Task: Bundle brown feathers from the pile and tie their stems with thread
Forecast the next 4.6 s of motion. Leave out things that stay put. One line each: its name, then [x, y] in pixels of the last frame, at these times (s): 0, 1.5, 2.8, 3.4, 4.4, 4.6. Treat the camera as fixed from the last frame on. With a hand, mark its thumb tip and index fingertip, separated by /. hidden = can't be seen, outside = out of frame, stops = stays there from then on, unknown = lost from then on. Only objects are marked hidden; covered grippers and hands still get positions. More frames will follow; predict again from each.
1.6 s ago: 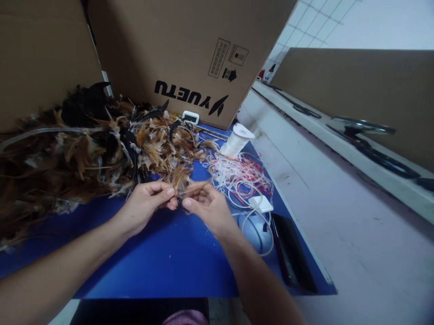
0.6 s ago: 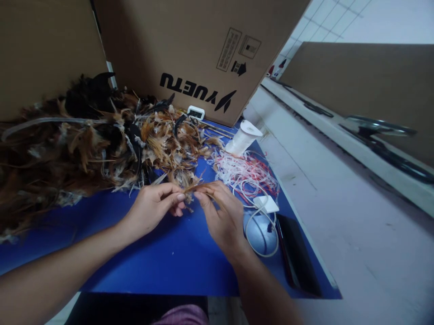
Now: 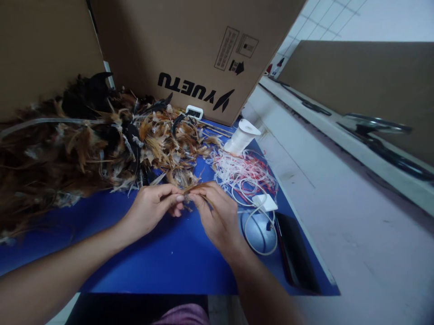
bunch of brown feathers: [190, 190] [164, 164] [185, 186] [190, 192] [190, 189] [188, 186]
left hand: [184, 196]/[183, 206] [174, 177]/[171, 185] [186, 197]/[184, 206] [188, 200]/[183, 213] [187, 199]/[183, 211] [185, 197]/[184, 207]
right hand: [195, 194]/[189, 198] [195, 201]/[196, 198] [199, 187]/[200, 191] [194, 191]/[195, 193] [189, 194]/[191, 194] [189, 193]/[191, 196]

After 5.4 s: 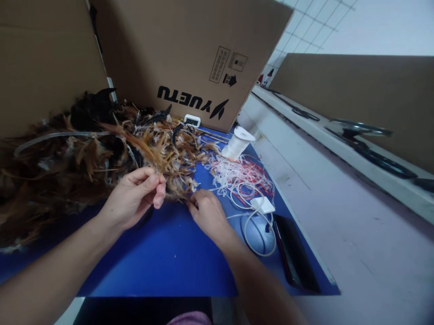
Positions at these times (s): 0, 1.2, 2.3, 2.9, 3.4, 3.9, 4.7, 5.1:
bunch of brown feathers: [148, 155] [155, 157] [183, 189] [187, 193] [190, 195] [175, 178] [155, 156] [155, 157]
left hand: [163, 179]/[162, 183] [167, 179]/[164, 184] [188, 207]/[183, 216] [188, 210]/[184, 221] [189, 212]/[186, 223] [183, 200]/[179, 209] [163, 176]/[162, 180] [163, 177]/[163, 181]
right hand: [190, 203]/[190, 205] [185, 200]/[187, 200] [195, 200]/[197, 199] [194, 205]/[195, 200] [191, 213]/[193, 210] [201, 191]/[200, 191] [196, 194]/[195, 198] [192, 200]/[191, 197]

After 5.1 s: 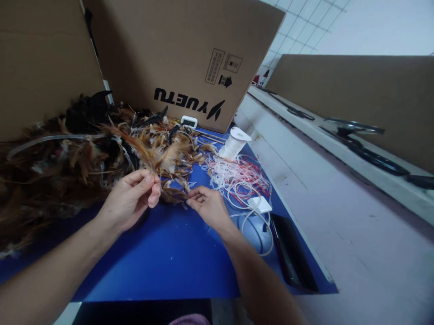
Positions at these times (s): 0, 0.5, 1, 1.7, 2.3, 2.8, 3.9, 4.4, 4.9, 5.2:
bunch of brown feathers: [149, 158] [150, 158] [147, 156] [146, 154] [147, 154] [146, 153] [149, 153] [151, 155] [164, 166] [171, 175]
dark brown feather: [176, 194] [182, 187] [183, 183] hidden hidden hidden hidden hidden hidden hidden
dark brown feather: hidden hidden hidden hidden hidden [171, 185] [168, 190] [172, 185] [193, 173] [191, 181]
left hand: [157, 178]/[157, 182] [159, 178]/[157, 182] [154, 176]/[154, 181] [152, 172]/[152, 178] [153, 173]/[153, 178] [152, 171]/[151, 176] [153, 172]/[152, 176] [156, 173]/[156, 178] [168, 184]/[166, 190] [175, 189]/[174, 194]
right hand: [189, 201]/[187, 198] [190, 195]/[187, 191] [189, 188]/[191, 190] [167, 171]/[165, 178] [168, 207]/[164, 205] [185, 189]/[182, 189] [179, 193]/[178, 196] [183, 188]/[184, 193] [190, 181]/[195, 182] [187, 183]/[192, 184]

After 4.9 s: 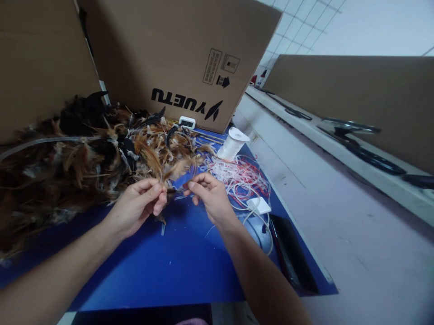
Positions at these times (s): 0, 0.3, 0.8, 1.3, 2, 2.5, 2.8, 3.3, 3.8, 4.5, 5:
bunch of brown feathers: [161, 169] [169, 177] [174, 181] [182, 199] [182, 197] [182, 198] [181, 198] [180, 198] [173, 190] [163, 170] [162, 168]
dark brown feather: [191, 175] [189, 184] [200, 176] hidden hidden hidden hidden hidden hidden hidden hidden
left hand: [165, 187]/[164, 193] [172, 192]/[171, 197] [175, 193]/[173, 198] [176, 202]/[175, 212] [176, 201]/[174, 212] [176, 201]/[173, 213] [176, 201]/[175, 213] [175, 202]/[174, 213] [170, 198]/[170, 206] [163, 186]/[160, 194] [163, 184]/[161, 192]
right hand: [188, 183]/[193, 184] [185, 186]/[190, 186] [204, 174]/[207, 176] [189, 186]/[195, 187] [184, 192]/[188, 194] [182, 192]/[185, 195] [182, 193]/[185, 195] [182, 193]/[186, 196] [185, 201]/[184, 204] [186, 211]/[183, 214] [190, 198]/[187, 188]

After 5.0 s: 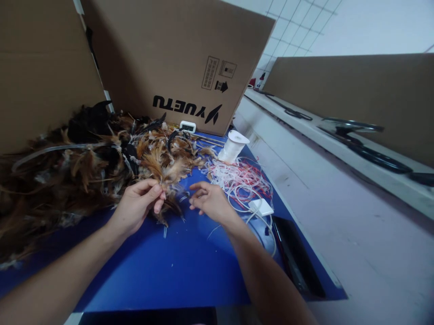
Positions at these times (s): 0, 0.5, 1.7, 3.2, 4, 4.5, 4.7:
bunch of brown feathers: [163, 172] [162, 171] [170, 182] [179, 191] [180, 190] [173, 184] [166, 178]
left hand: [164, 188]/[162, 195] [163, 186]/[160, 194] [171, 192]/[169, 202] [176, 200]/[175, 212] [177, 201]/[174, 213] [167, 197]/[166, 205] [163, 192]/[163, 199]
right hand: [191, 201]/[188, 191] [188, 199]/[187, 196] [195, 188]/[198, 184] [187, 197]/[184, 195] [185, 197]/[186, 192] [192, 187]/[194, 184] [181, 206]/[177, 200]

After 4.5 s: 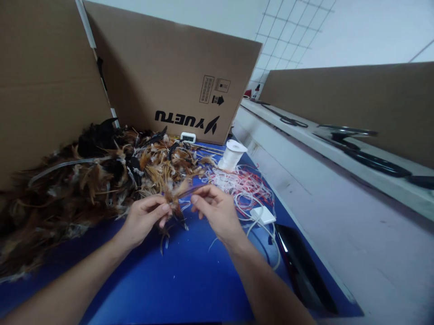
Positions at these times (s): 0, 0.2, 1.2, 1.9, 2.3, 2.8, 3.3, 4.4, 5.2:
bunch of brown feathers: [174, 194] [167, 189] [162, 186] [172, 196] [173, 197] [173, 197] [175, 198] [178, 202] [173, 194]
long curved brown feather: hidden [176, 212] [197, 198] [197, 209] [195, 215] [194, 216] [196, 216] [197, 218] hidden
left hand: [168, 206]/[168, 215] [164, 202]/[164, 209] [167, 203]/[166, 212] [174, 210]/[171, 221] [173, 212]/[172, 221] [174, 212]/[174, 221] [174, 214]/[174, 222] [175, 215]/[174, 224] [168, 207]/[166, 217]
right hand: [192, 196]/[193, 194] [181, 215]/[178, 209] [184, 203]/[187, 199] [181, 207]/[181, 204] [178, 208]/[181, 204] [179, 208]/[181, 204] [178, 210]/[181, 205] [176, 215]/[182, 209] [183, 204]/[188, 194]

